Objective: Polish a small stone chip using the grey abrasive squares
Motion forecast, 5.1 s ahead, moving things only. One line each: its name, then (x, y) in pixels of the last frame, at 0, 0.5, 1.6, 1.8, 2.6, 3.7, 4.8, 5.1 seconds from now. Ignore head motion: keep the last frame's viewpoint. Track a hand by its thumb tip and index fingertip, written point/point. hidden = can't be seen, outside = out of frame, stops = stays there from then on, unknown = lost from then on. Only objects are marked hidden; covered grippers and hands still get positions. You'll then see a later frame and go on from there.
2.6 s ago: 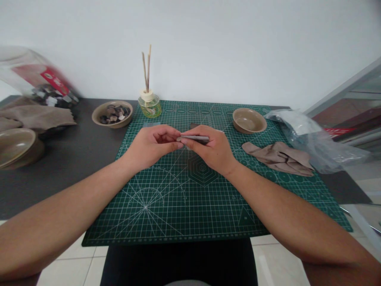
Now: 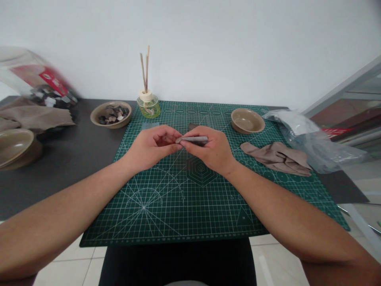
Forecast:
small stone chip: (178, 141) (172, 134) (177, 136) (176, 137) (166, 128) hidden hidden hidden
grey abrasive square: (194, 139) (192, 133) (192, 141) (190, 141) (176, 142) (177, 138) (172, 134) (172, 134)
left hand: (184, 148)/(181, 141) (178, 142)/(174, 132) (181, 143)/(173, 136) (181, 142)/(173, 138) (170, 133)/(169, 129) (164, 139)/(163, 132) (157, 134)/(148, 131) (152, 133)/(149, 137)
right hand: (180, 143)/(180, 143) (189, 134)/(187, 133) (187, 139)/(178, 138) (187, 140)/(175, 137) (182, 145)/(168, 146) (189, 142)/(177, 129) (177, 154)/(174, 147) (175, 155)/(173, 144)

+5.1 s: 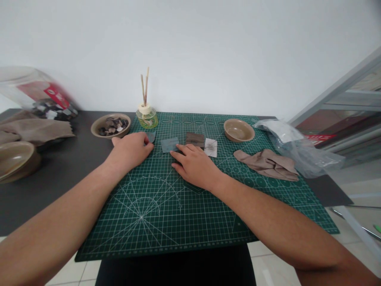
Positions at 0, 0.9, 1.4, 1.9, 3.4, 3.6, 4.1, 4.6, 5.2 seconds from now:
grey abrasive square with stained pale back: (151, 137) (164, 133) (159, 130) hidden (186, 141) (186, 144) (181, 150) (175, 151) (176, 152)
left hand: (150, 143)/(147, 146) (146, 131)/(146, 136) (139, 127)/(139, 134) unknown
right hand: (172, 164)/(170, 153) (172, 161)/(178, 144) (182, 152)/(190, 137) (183, 150)/(182, 137) (184, 142)/(179, 137) (182, 145)/(174, 138) (180, 150)/(168, 141) (181, 153)/(164, 141) (182, 152)/(163, 141)

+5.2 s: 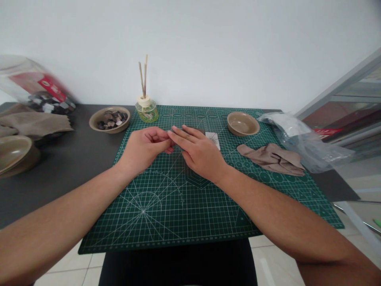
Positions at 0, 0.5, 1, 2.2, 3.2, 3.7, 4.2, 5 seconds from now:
left hand: (175, 142)/(171, 141) (176, 141)/(171, 140) (178, 143)/(169, 140) (175, 143)/(165, 139) (172, 140)/(163, 138) (175, 144)/(167, 142) (176, 144)/(169, 141) (178, 146)/(166, 144)

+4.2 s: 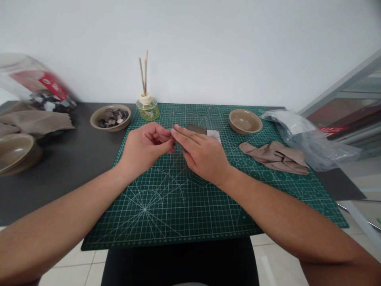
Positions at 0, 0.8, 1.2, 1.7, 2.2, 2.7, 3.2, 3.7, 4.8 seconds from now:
grey abrasive square with stained pale back: (180, 145) (185, 147) (189, 147) (180, 147) (186, 149) (185, 147) (185, 144) (183, 150) (183, 147)

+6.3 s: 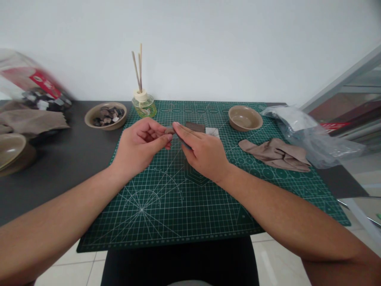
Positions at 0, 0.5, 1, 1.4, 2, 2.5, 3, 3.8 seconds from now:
left hand: (173, 139)/(166, 135) (174, 137)/(166, 135) (174, 140)/(165, 135) (174, 137)/(164, 135) (176, 141)/(169, 141) (175, 146)/(169, 148) (175, 141)/(166, 140) (177, 138)/(170, 129)
right hand: (184, 142)/(168, 125) (184, 141)/(169, 125) (183, 141)/(167, 125) (183, 142)/(166, 128) (182, 143)/(165, 129) (180, 145)/(165, 132) (183, 143)/(168, 128) (182, 138)/(170, 130)

